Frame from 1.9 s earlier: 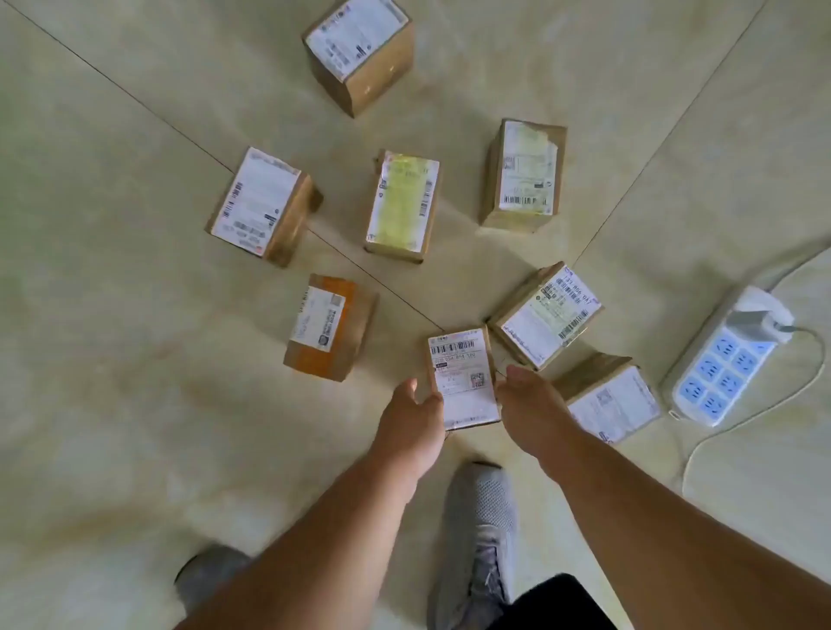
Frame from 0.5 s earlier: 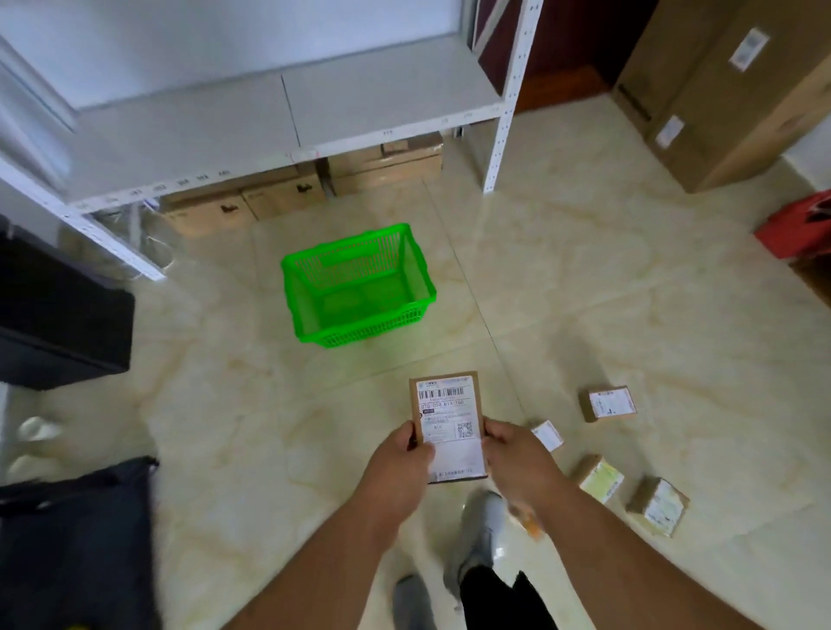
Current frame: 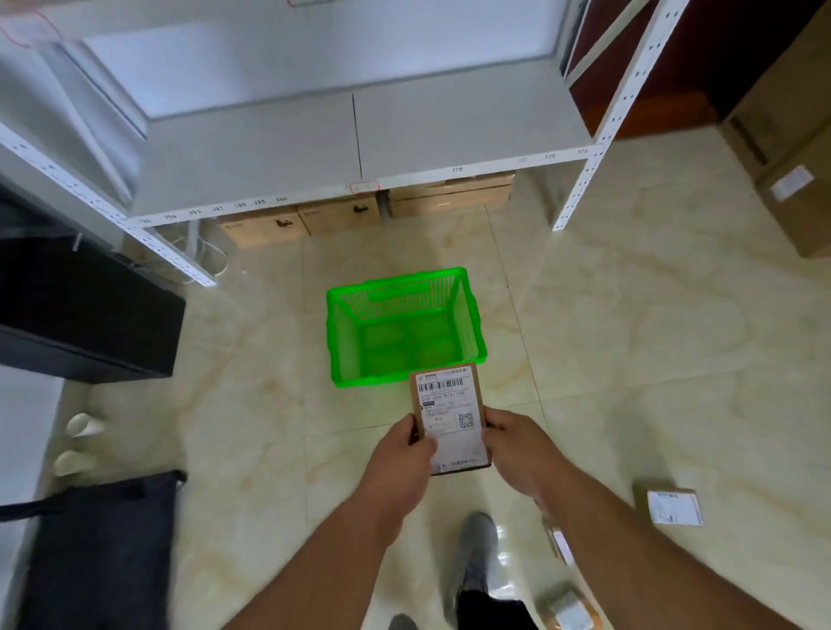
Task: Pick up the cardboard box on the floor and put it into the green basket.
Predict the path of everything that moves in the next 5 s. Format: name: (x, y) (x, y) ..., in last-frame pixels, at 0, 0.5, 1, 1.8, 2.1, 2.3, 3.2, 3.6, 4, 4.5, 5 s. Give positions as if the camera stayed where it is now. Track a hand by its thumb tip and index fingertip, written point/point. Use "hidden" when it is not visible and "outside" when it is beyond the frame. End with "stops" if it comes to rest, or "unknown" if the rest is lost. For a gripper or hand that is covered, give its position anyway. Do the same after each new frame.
small cardboard box with white barcode label: (451, 418) (397, 329) (378, 314) (373, 333) stops
small cardboard box with white and red label: (558, 543) (558, 543) (558, 543) (558, 543) (558, 543) (558, 543) (558, 543) (558, 543) (558, 543) (569, 522) (506, 432)
left hand: (430, 446)/(450, 418) (373, 338)/(387, 319) (363, 318)/(371, 303) (384, 335)/(383, 330) (381, 338)/(376, 341) (383, 344)/(376, 346) (470, 431)/(474, 422) (556, 509)/(553, 492) (583, 532)/(579, 519) (558, 521)/(569, 519) (493, 439)/(505, 426)
right hand: (487, 444)/(450, 424) (418, 332)/(392, 319) (393, 308)/(376, 307) (377, 324)/(377, 322) (385, 325)/(382, 322) (397, 329)/(394, 324) (517, 473)/(520, 469) (582, 542)/(579, 561) (584, 571)/(579, 566) (575, 544)/(568, 527) (519, 451)/(508, 434)

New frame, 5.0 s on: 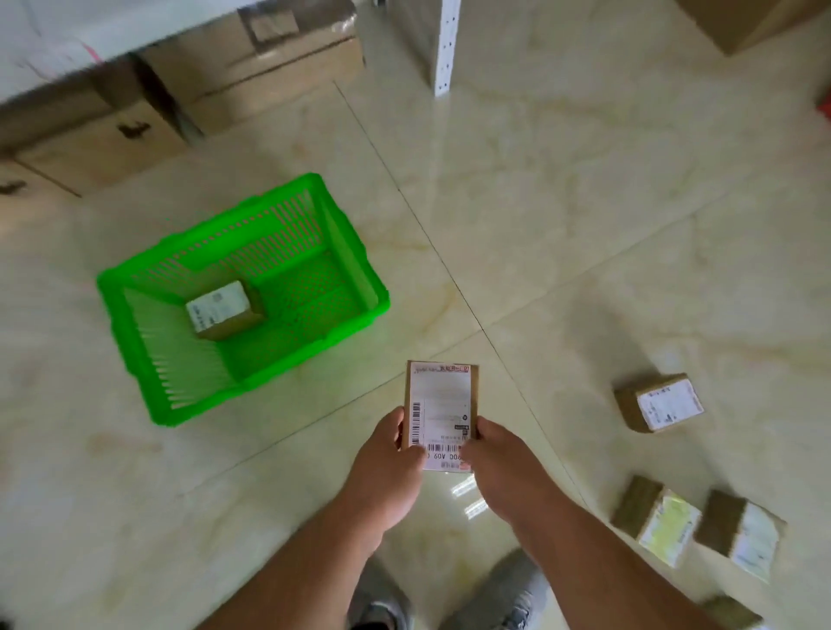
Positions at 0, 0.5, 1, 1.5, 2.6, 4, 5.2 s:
small cardboard box with white and red label: (440, 416) (257, 351) (248, 289) (283, 272) (274, 279) stops
cardboard box with orange tape: (597, 570) (597, 570) (597, 570) (597, 570) (597, 570) (597, 570) (571, 566)
left hand: (420, 447)/(435, 415) (198, 388)/(219, 342) (193, 298)/(217, 268) (234, 274)/(249, 264) (238, 327)/(246, 316) (520, 580)/(506, 535) (579, 617)/(602, 598)
right hand: (469, 451)/(443, 422) (243, 379)/(226, 360) (230, 299)/(226, 294) (267, 293)/(267, 303) (277, 284)/(282, 304) outside (607, 619)/(587, 595)

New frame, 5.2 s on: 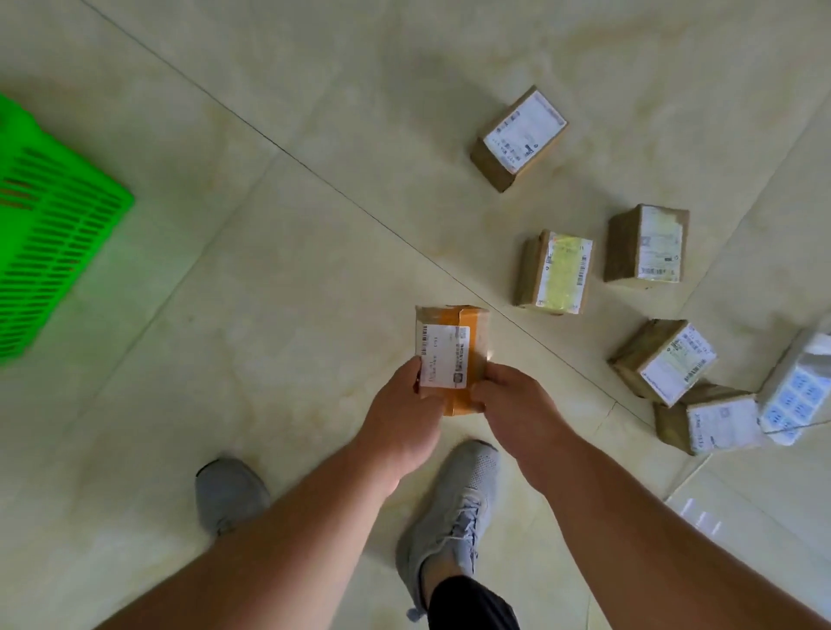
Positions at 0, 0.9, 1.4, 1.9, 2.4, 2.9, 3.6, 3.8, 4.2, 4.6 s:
cardboard box with orange tape: (451, 359) outside outside outside outside outside outside stops
left hand: (437, 400)/(463, 367) outside outside outside outside outside outside outside outside/(43, 222) (293, 269)/(307, 265)
right hand: (475, 388)/(451, 374) outside outside outside outside outside outside outside/(35, 223) (231, 312)/(282, 308) (483, 338)/(506, 331)

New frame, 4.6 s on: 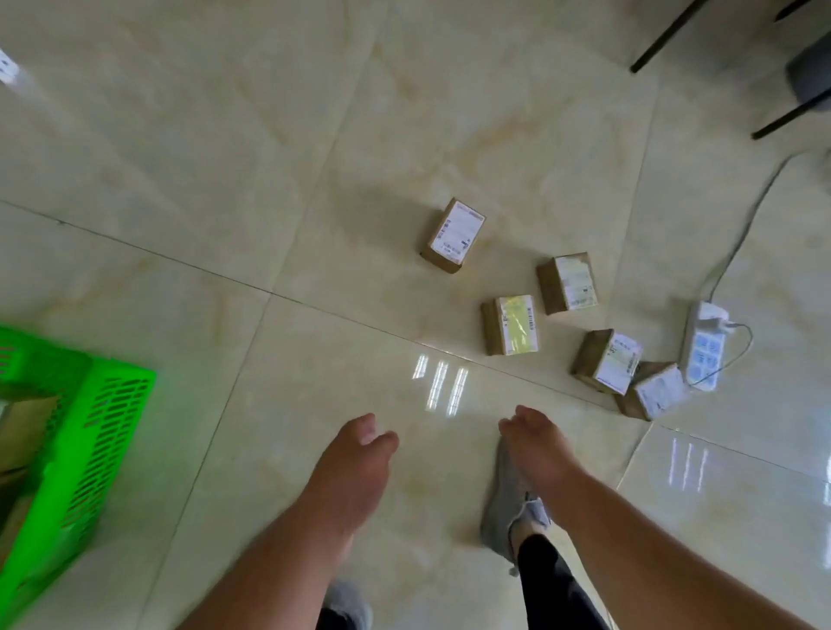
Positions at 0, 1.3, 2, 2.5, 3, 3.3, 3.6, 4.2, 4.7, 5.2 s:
cardboard box with yellow-taped label: (510, 325) (513, 326) (321, 386) (38, 464) outside outside outside (64, 462) (64, 452) (64, 452)
left hand: (398, 433)/(379, 412) (525, 340)/(522, 327) (308, 419)/(307, 396) (2, 522)/(10, 482) outside outside outside unknown
right hand: (502, 420)/(510, 405) (548, 335)/(533, 337) (348, 386)/(341, 399) outside/(5, 475) outside outside outside (8, 462)/(33, 451) outside (36, 375)/(44, 368)

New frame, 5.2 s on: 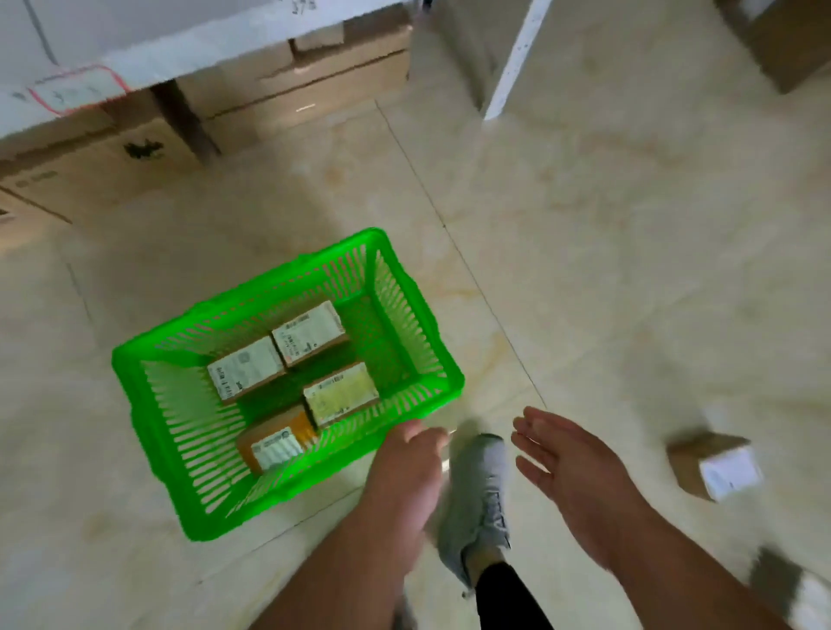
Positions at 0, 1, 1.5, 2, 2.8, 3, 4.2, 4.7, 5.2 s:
small cardboard box with white label: (714, 466) (714, 466) (714, 466) (718, 473) (748, 468) (646, 466) (390, 347) (387, 337) (368, 318)
left hand: (452, 427)/(451, 426) outside outside/(810, 534) (747, 487)/(733, 473) outside (719, 551)/(728, 516) (371, 312)/(377, 309) (376, 306)/(387, 298) (306, 373)/(316, 351)
right hand: (531, 435)/(518, 419) outside outside (765, 516)/(744, 498) outside (778, 554)/(737, 532) unknown

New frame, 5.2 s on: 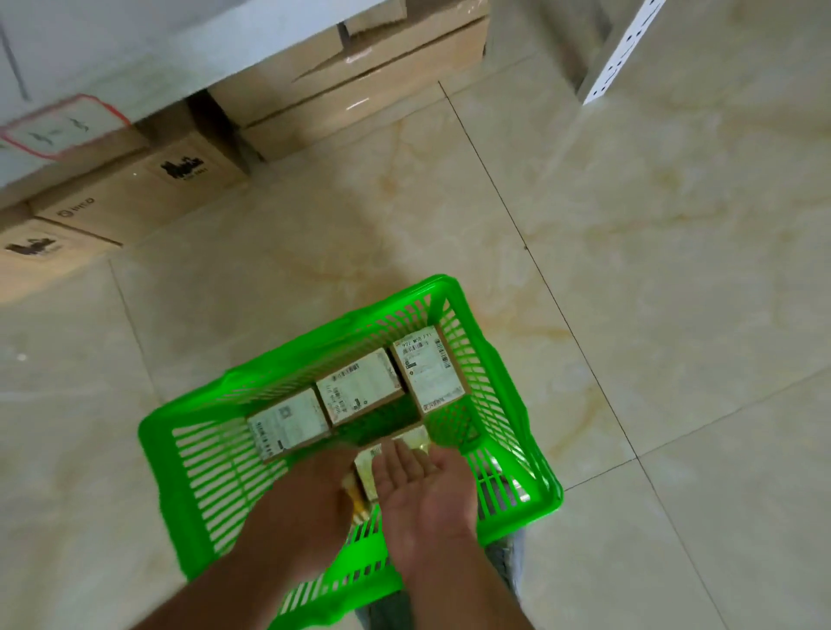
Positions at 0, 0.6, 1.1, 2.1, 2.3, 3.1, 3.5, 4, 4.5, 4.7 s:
left hand: (348, 478)/(362, 438) outside/(511, 629) outside outside outside outside outside outside outside outside
right hand: (420, 456)/(405, 443) outside outside outside outside outside outside outside outside outside

